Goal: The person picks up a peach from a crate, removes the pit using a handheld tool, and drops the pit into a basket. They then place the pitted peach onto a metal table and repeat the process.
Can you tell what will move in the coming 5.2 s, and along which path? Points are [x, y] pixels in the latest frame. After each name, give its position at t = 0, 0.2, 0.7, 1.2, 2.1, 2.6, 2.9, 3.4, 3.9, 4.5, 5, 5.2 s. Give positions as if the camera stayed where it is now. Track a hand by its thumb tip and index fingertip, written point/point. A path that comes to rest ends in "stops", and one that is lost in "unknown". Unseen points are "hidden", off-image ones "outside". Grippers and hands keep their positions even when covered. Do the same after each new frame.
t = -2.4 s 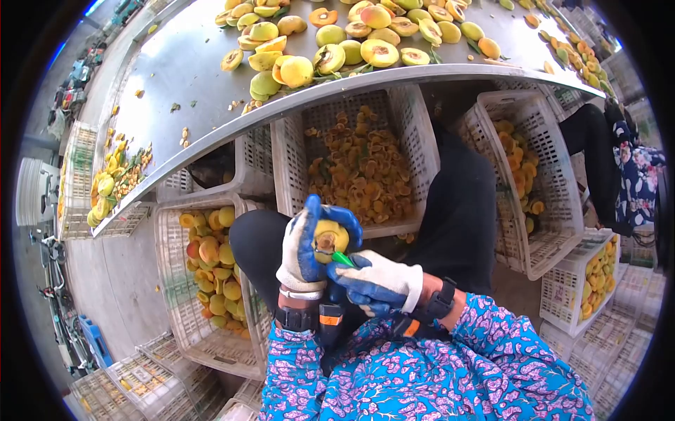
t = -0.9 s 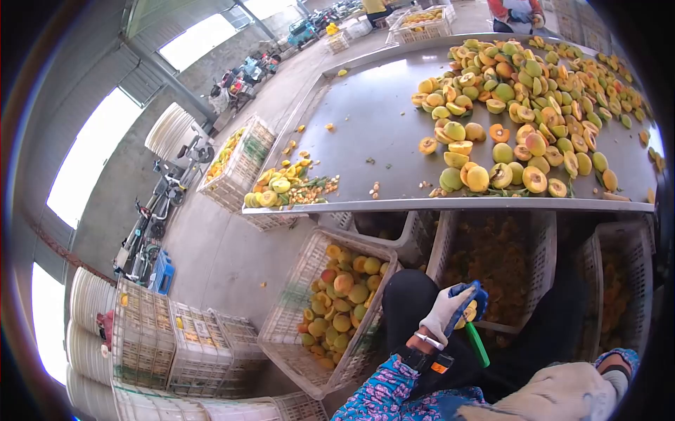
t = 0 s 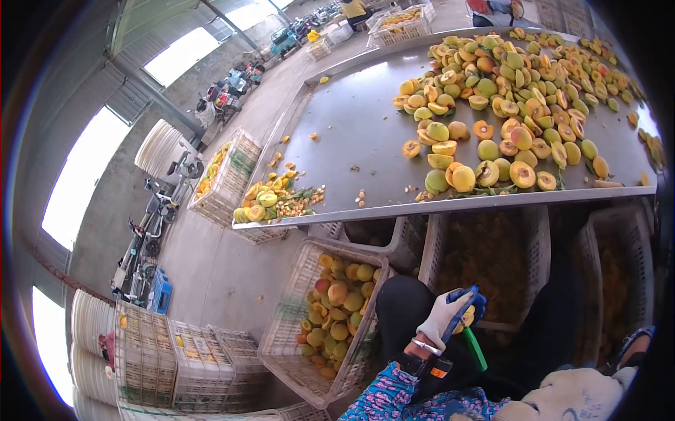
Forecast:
green-handled pitting tool: [474, 346] [473, 345] [480, 333] [467, 327] [462, 331] [459, 324] [478, 310] [493, 307] [499, 306] [496, 288] [444, 288] [444, 289]
yellow peach half: [464, 318] [464, 318] [460, 307] [455, 309] [458, 315] [456, 309] [455, 301] [341, 292] hidden hidden hidden hidden
yellow-green peach half: [437, 181] [437, 181] [437, 181] [437, 181] [437, 181] [437, 181] [437, 181] [437, 181] [439, 174] [417, 219] [431, 270] [432, 271]
left hand: [473, 290]/[478, 297] [472, 291]/[477, 297] [448, 275]/[472, 285] [442, 275]/[468, 286] [458, 284]/[472, 298] [449, 279]/[469, 292] [438, 270]/[460, 276] [333, 269]/[339, 267] [448, 186]/[444, 161] [393, 199]/[422, 189] [404, 244]/[433, 241] [407, 244]/[434, 244]
right hand: [468, 395]/[447, 360] [466, 391]/[446, 357] [445, 395]/[427, 367] [460, 345]/[471, 328] [453, 342]/[450, 352] [462, 331]/[450, 345] [480, 321]/[463, 337] [497, 312]/[502, 314] [495, 312]/[502, 316] [491, 300]/[500, 295] [439, 303]/[453, 293] [442, 302]/[453, 293]

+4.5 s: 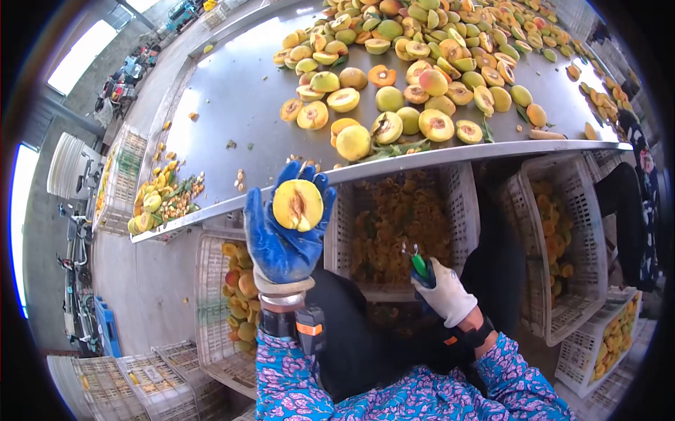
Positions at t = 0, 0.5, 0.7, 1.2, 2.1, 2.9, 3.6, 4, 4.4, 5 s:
green-handled pitting tool: [418, 263] [349, 284] [349, 284] [361, 291] [364, 303] [368, 306] [363, 301] [395, 280] [373, 296] [416, 274]
yellow-green peach half: [297, 205] [327, 265] [329, 265] [348, 272] [350, 281] [359, 285] [355, 278] [346, 262] [361, 271] [357, 256]
left hand: [253, 193]/[294, 167] [284, 243]/[320, 233] [288, 242]/[324, 235] [331, 236]/[357, 249] [333, 244]/[361, 260] [355, 249]/[374, 268] [338, 241]/[367, 253] [307, 230]/[351, 232] [335, 231]/[378, 250] [334, 216]/[370, 225]
right hand: [413, 279]/[424, 270] [346, 303]/[362, 288] [350, 301]/[362, 288] [352, 312]/[355, 299] [362, 323]/[356, 331] [364, 322]/[361, 334] [369, 308]/[356, 332] [385, 295]/[378, 305] [366, 315]/[371, 321] [405, 290]/[408, 297]

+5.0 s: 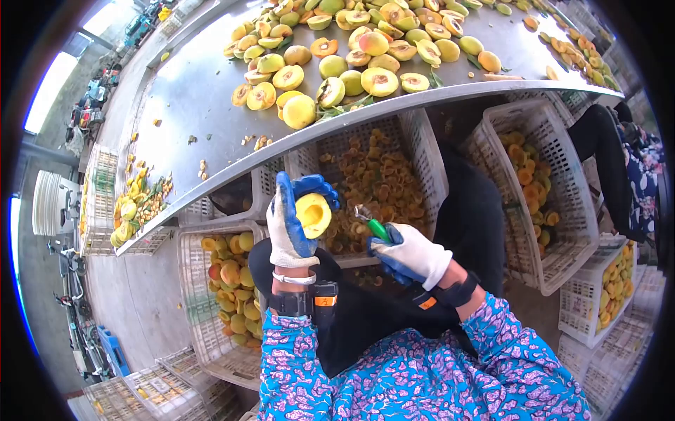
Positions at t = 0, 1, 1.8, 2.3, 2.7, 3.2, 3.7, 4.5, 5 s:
green-handled pitting tool: [377, 227] [387, 236] [369, 216] [312, 256] [323, 250] [341, 226] [325, 207] [326, 250] [330, 258]
orange-yellow peach half: [262, 96] [264, 84] [270, 209] [286, 240] [301, 234] [302, 229] [302, 233] [306, 234] [313, 239]
left hand: [279, 177]/[318, 182] [275, 86]/[254, 86] [239, 196]/[263, 176] [250, 222]/[284, 208] [274, 212]/[302, 209] [270, 214]/[296, 198] [273, 213]/[301, 199] [278, 215]/[296, 202] [287, 212]/[312, 212]
right hand: [367, 244]/[374, 253] [385, 245]/[394, 244] [359, 237]/[369, 231] [315, 272]/[327, 259] [335, 266]/[339, 252] [330, 247]/[335, 248] [321, 228]/[331, 213] [321, 268]/[337, 256] [323, 275]/[337, 267]

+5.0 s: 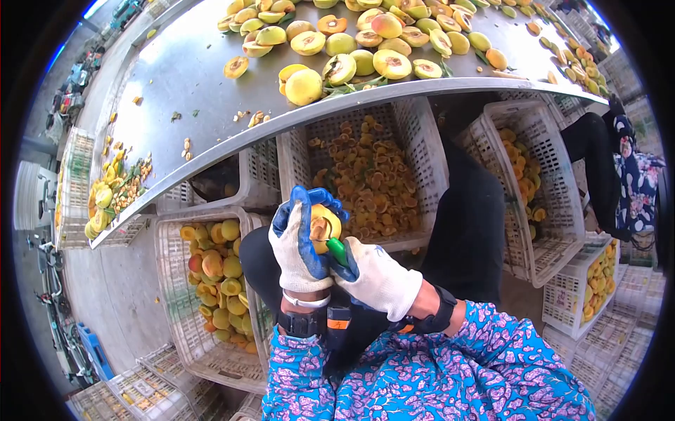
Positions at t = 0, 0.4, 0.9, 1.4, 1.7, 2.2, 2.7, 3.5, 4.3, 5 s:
green-handled pitting tool: [336, 248] [340, 248] [346, 253] [353, 257] [354, 259] [344, 248] [387, 219] [383, 223] [324, 242] [327, 246]
orange-yellow peach half: [324, 227] [329, 230] [329, 232] [337, 235] [341, 239] [335, 227] [303, 223] hidden hidden hidden
small orange peach half: [236, 67] [236, 67] [236, 67] [236, 67] [236, 67] [236, 67] [236, 67] [242, 59] [290, 223] [308, 229]
left hand: [294, 196]/[321, 197] [298, 193]/[326, 198] [298, 190]/[338, 199] [309, 197]/[345, 200] [332, 191]/[359, 215] [303, 189]/[342, 197] [253, 189]/[300, 184] [250, 66]/[235, 60] [242, 195]/[282, 179] [272, 188]/[313, 192]
right hand: [330, 268]/[344, 259] [339, 265]/[350, 256] [344, 272]/[337, 294] [353, 277]/[344, 295] [354, 277]/[347, 295] [352, 256]/[351, 280] [378, 232]/[385, 228] [380, 232]/[388, 222] [319, 263]/[337, 245] [320, 265]/[330, 252]

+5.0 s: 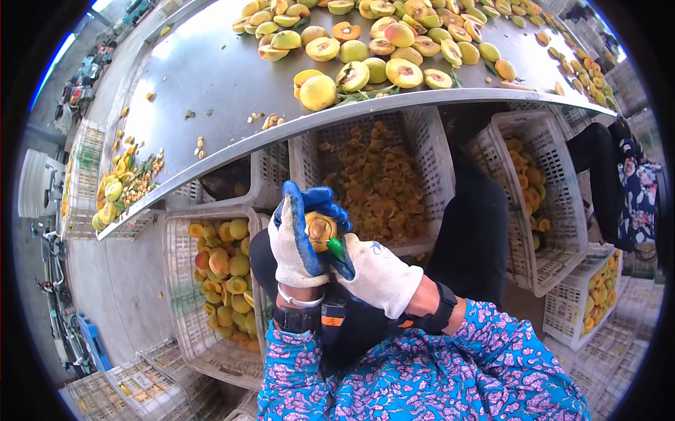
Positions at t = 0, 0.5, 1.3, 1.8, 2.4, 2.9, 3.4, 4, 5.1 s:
green-handled pitting tool: [335, 247] [331, 243] [331, 239] [334, 244] [345, 248] [360, 254] [356, 259] [364, 264] [390, 242]
small orange peach half: [320, 230] [320, 226] [321, 222] [324, 226] [335, 231] [343, 237] [343, 242] [346, 246] hidden
left hand: [286, 189]/[325, 195] [285, 187]/[319, 189] [286, 187]/[323, 186] [294, 184]/[327, 192] [311, 186]/[345, 203] [337, 188]/[363, 213] [346, 190]/[366, 218] [365, 199]/[377, 222] [183, 213]/[174, 206]
right hand: [328, 266]/[338, 254] [325, 260]/[339, 249] [327, 255]/[340, 247] [329, 261]/[337, 253] [336, 270]/[339, 268] [353, 269]/[352, 288] [350, 274]/[350, 291] [360, 279]/[353, 301] [385, 250]/[389, 254]

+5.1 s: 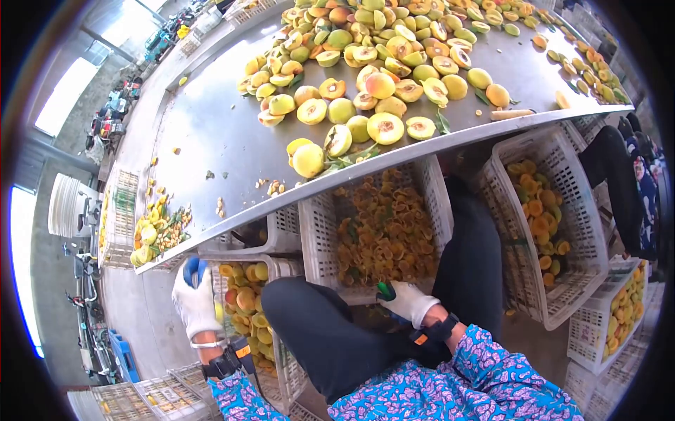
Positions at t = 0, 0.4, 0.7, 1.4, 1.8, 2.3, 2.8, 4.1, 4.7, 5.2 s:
green-handled pitting tool: [385, 289] [390, 282] [389, 282] [316, 279] [323, 298] [331, 293] [328, 292] [326, 308] [333, 299] [382, 292]
large yellow peach half: [308, 160] [309, 155] [275, 169] [310, 264] [298, 276] [309, 280] [316, 280] [324, 289] [329, 280] [286, 281]
left hand: [205, 269]/[198, 263] [318, 164]/[303, 135] [265, 155]/[272, 144] [290, 258]/[310, 240] [268, 269]/[293, 241] [287, 269]/[313, 248] [292, 258]/[318, 252] [308, 262]/[337, 268] [312, 255]/[341, 257] [254, 259]/[289, 249]
right hand: [379, 297]/[385, 300] [384, 289]/[389, 293] [383, 288]/[388, 283] [318, 292]/[313, 269] [313, 314]/[330, 303] [324, 311]/[334, 293] [322, 308]/[333, 297] [328, 315]/[320, 338] [341, 302]/[331, 325] [376, 300]/[388, 294]

